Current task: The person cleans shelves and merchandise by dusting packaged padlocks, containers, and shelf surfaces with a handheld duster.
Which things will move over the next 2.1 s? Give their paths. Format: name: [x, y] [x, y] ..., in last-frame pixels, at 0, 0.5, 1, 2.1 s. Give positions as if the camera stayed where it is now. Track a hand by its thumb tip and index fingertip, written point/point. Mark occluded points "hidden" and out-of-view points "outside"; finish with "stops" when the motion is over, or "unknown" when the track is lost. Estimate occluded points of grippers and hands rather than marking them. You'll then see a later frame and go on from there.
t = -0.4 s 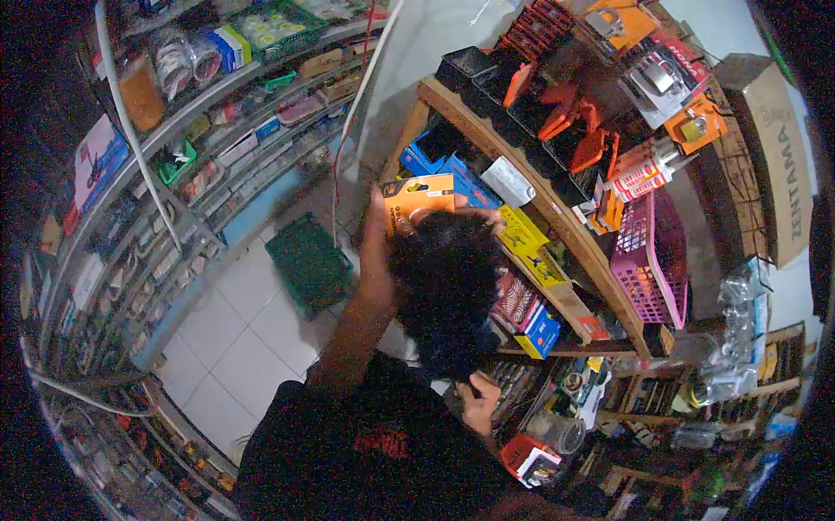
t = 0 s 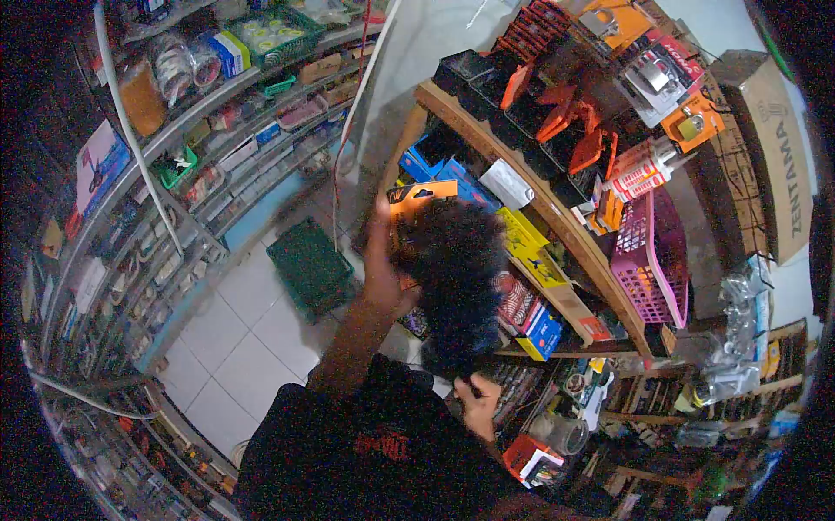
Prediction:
black feather duster: [450, 289] [426, 268] [466, 257] [501, 301]
orange packaged padlock: [412, 203] [413, 219] [413, 234] [421, 226]
left hand: [383, 184]/[469, 198] [417, 200]/[454, 203] [416, 193]/[466, 189] [392, 186]/[435, 188]
right hand: [453, 388]/[470, 377] [461, 363]/[462, 371] [457, 364]/[458, 383] [497, 391]/[505, 388]

